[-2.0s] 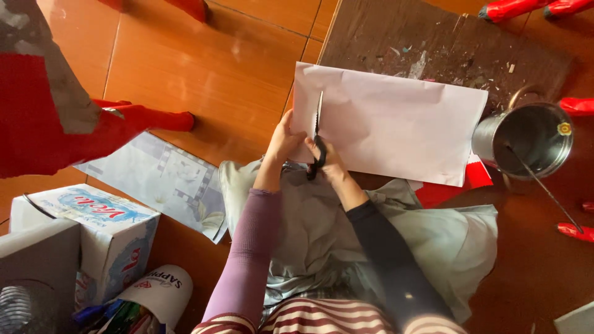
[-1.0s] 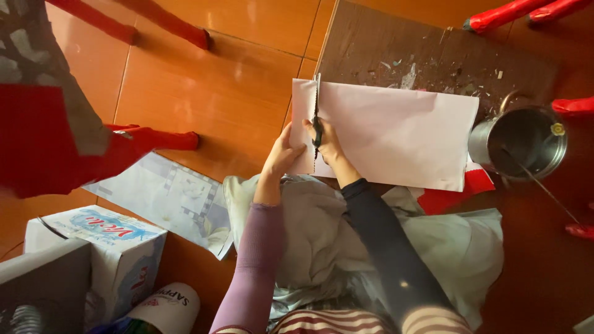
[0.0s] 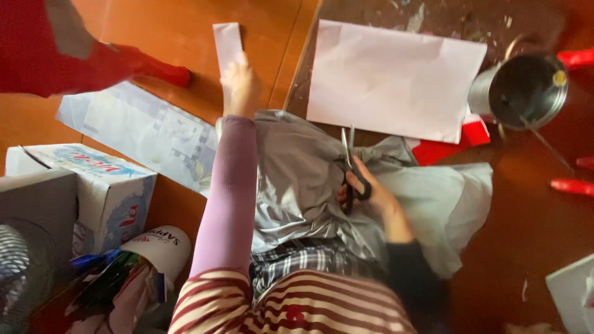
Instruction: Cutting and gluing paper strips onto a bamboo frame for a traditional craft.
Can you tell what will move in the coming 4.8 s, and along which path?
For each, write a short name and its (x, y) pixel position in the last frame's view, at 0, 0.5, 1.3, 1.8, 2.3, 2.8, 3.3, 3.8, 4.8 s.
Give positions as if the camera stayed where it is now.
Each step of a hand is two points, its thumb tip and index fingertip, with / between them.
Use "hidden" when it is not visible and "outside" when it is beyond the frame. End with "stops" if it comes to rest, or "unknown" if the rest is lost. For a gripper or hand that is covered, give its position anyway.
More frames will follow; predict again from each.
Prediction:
black-handled pinking shears: (351, 169) (346, 167) (343, 158) (341, 141) (341, 129) (342, 110) (344, 89) (343, 85) (366, 176)
white paper sheet: (394, 82) (406, 96) (406, 94) (401, 99) (396, 102) (393, 100) (395, 101) (404, 104) (401, 122)
white zigzag-edged paper strip: (231, 65) (237, 85) stops
left hand: (253, 75)/(241, 57) (329, 117)/(321, 115) (335, 126)/(330, 111) (334, 123)/(322, 94) (330, 115)/(320, 84) (331, 114)/(321, 84) (331, 114)/(323, 84) (329, 112)/(323, 81) (224, 99)/(200, 77)
right hand: (349, 174)/(352, 156) (345, 169)/(347, 153) (333, 163)/(339, 143) (331, 149)/(338, 129) (334, 136)/(339, 120) (332, 115)/(342, 101) (337, 97)/(343, 85) (329, 93)/(345, 74) (354, 191)/(369, 163)

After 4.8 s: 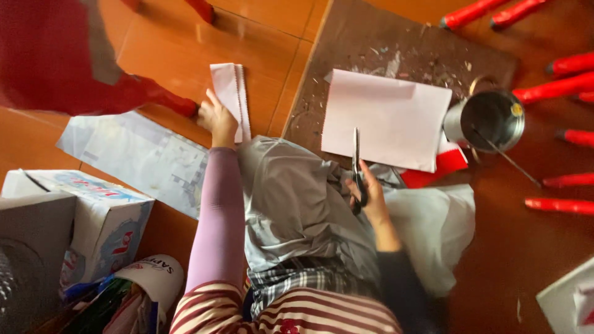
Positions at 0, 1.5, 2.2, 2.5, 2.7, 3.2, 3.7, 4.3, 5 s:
black-handled pinking shears: (357, 172) (354, 172) (352, 164) (353, 154) (350, 154) (355, 136) (354, 122) (379, 153) (379, 172)
white paper sheet: (385, 120) (396, 115) (392, 120) (390, 130) (389, 130) (392, 130) (396, 132) (395, 138) (395, 138)
white zigzag-edged paper strip: hidden hidden hidden hidden hidden hidden hidden (240, 85) (229, 114)
left hand: (227, 109)/(206, 88) (341, 145)/(337, 129) (339, 140)/(332, 114) (340, 147)/(333, 118) (338, 146)/(331, 117) (344, 142)/(336, 116) (339, 145)/(332, 117) (237, 111)/(230, 83) (328, 146)/(325, 143)
right hand: (348, 185)/(360, 160) (345, 177)/(348, 162) (346, 169)/(349, 155) (343, 158)/(348, 145) (342, 155)/(347, 141) (347, 138)/(355, 123) (341, 127)/(357, 110) (366, 159)/(380, 136) (365, 173)/(385, 159)

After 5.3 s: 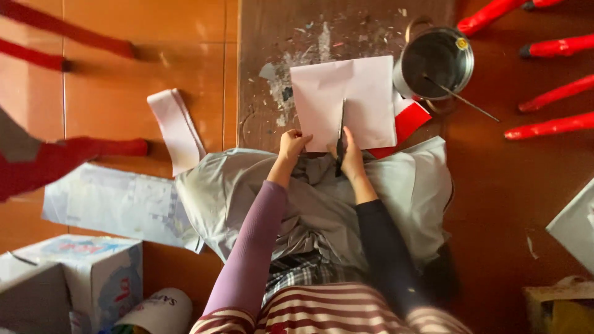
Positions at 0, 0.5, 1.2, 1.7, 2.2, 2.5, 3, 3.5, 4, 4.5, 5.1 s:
black-handled pinking shears: (341, 138) (326, 159) (317, 160) (317, 155) (313, 146) (315, 130) (314, 116) (312, 105) (362, 133) (357, 138) (354, 138)
white paper sheet: (344, 105) (325, 89) (333, 95) (331, 103) (333, 113) (336, 111) (336, 113) (340, 109) (350, 113) (349, 119) (346, 117)
white zigzag-edged paper strip: hidden hidden hidden hidden hidden hidden hidden hidden (179, 125) (174, 151) (174, 151)
left hand: (311, 135)/(309, 135) (297, 128)/(294, 116) (307, 136)/(299, 119) (306, 134)/(293, 117) (305, 139)/(294, 116) (308, 136)/(297, 116) (307, 138)/(297, 115) (305, 135)/(294, 112) (192, 146)/(173, 127) (289, 138)/(282, 130) (330, 152)/(324, 135)
right hand: (329, 146)/(346, 126) (322, 176)/(328, 147) (307, 170)/(315, 146) (306, 163)/(313, 142) (304, 152)/(311, 133) (303, 135)/(312, 118) (303, 123)/(313, 103) (300, 112)/(313, 89) (345, 140)/(356, 124) (344, 148)/(357, 144) (341, 150)/(362, 135)

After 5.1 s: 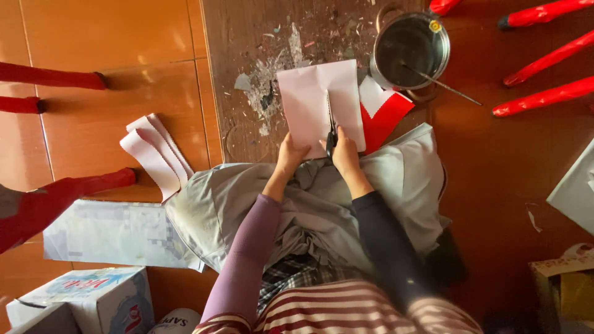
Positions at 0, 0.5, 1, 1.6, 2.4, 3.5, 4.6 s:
black-handled pinking shears: (331, 129) (311, 167) (303, 156) (294, 156) (290, 128) (294, 117) (334, 139)
white paper sheet: (321, 109) (291, 82) (294, 89) (290, 108) (296, 114) (309, 115) (310, 120)
white zigzag-edged paper strip: hidden hidden hidden hidden hidden (205, 104) (162, 156)
left hand: (310, 144)/(303, 128) (283, 122)/(263, 102) (287, 130)/(268, 108) (279, 130)/(260, 111) (285, 134)/(267, 110) (215, 116)/(203, 102) (309, 146)/(302, 139)
right hand: (320, 141)/(339, 124) (307, 179)/(311, 152) (294, 168)/(299, 141) (285, 165)/(288, 143) (280, 136)/(287, 118) (288, 126)/(295, 102) (320, 147)/(335, 136)

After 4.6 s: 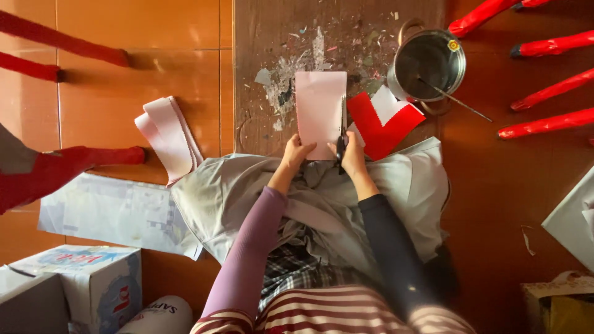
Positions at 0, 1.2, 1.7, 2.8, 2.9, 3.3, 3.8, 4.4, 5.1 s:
black-handled pinking shears: (343, 136) (313, 160) (313, 153) (310, 121) (309, 125) (313, 107) (314, 105) (373, 130) (366, 145)
white paper sheet: (321, 115) (299, 99) (303, 106) (306, 108) (308, 109) (314, 106) (326, 113) (327, 123) (327, 123)
white zigzag-edged paper strip: hidden hidden hidden hidden hidden hidden (299, 112) (282, 115) (181, 157)
left hand: (316, 142)/(310, 134) (301, 134)/(287, 113) (303, 139)/(290, 119) (301, 134)/(287, 110) (301, 133)/(288, 110) (303, 135)/(291, 109) (305, 136)/(292, 110) (292, 139)/(275, 112) (187, 177)/(168, 164)
right hand: (328, 143)/(343, 134) (303, 173)/(308, 146) (304, 164)/(309, 141) (302, 129)/(308, 114) (299, 131)/(308, 113) (302, 115)/(312, 100) (302, 109)/(313, 89) (367, 149)/(379, 117) (361, 163)/(370, 131)

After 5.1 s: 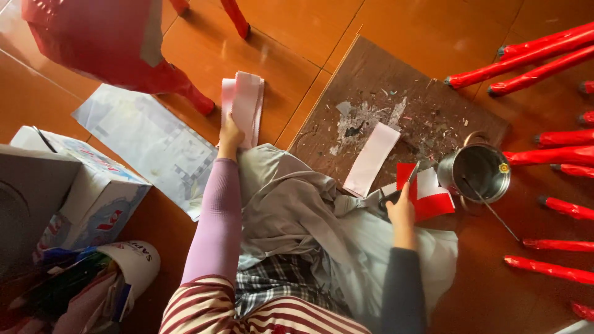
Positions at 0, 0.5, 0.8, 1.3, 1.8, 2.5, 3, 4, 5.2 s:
black-handled pinking shears: (401, 189) (409, 187) (414, 183) (413, 180) (416, 180) (377, 211) (368, 212) (389, 220) (395, 198)
white paper sheet: (372, 159) (372, 159) (372, 159) (370, 153) (369, 143) (357, 153) (357, 158) (366, 180) (374, 178)
white zigzag-edged paper strip: (245, 109) (250, 100) (257, 99) stops
left hand: (238, 127)/(230, 107) (262, 111)/(257, 93) (357, 117)/(362, 109) (397, 121)/(405, 113) (379, 126)/(380, 120) (355, 146)/(368, 118) (356, 149)/(371, 119) (370, 180)/(371, 175) (369, 161)/(375, 175)
right hand: (388, 202)/(410, 180) (393, 199)/(418, 178) (397, 199)/(426, 175) (398, 196)/(421, 173) (400, 193)/(426, 171) (369, 253)/(372, 203) (360, 254)/(365, 203) (402, 261)/(375, 214) (396, 208)/(412, 187)

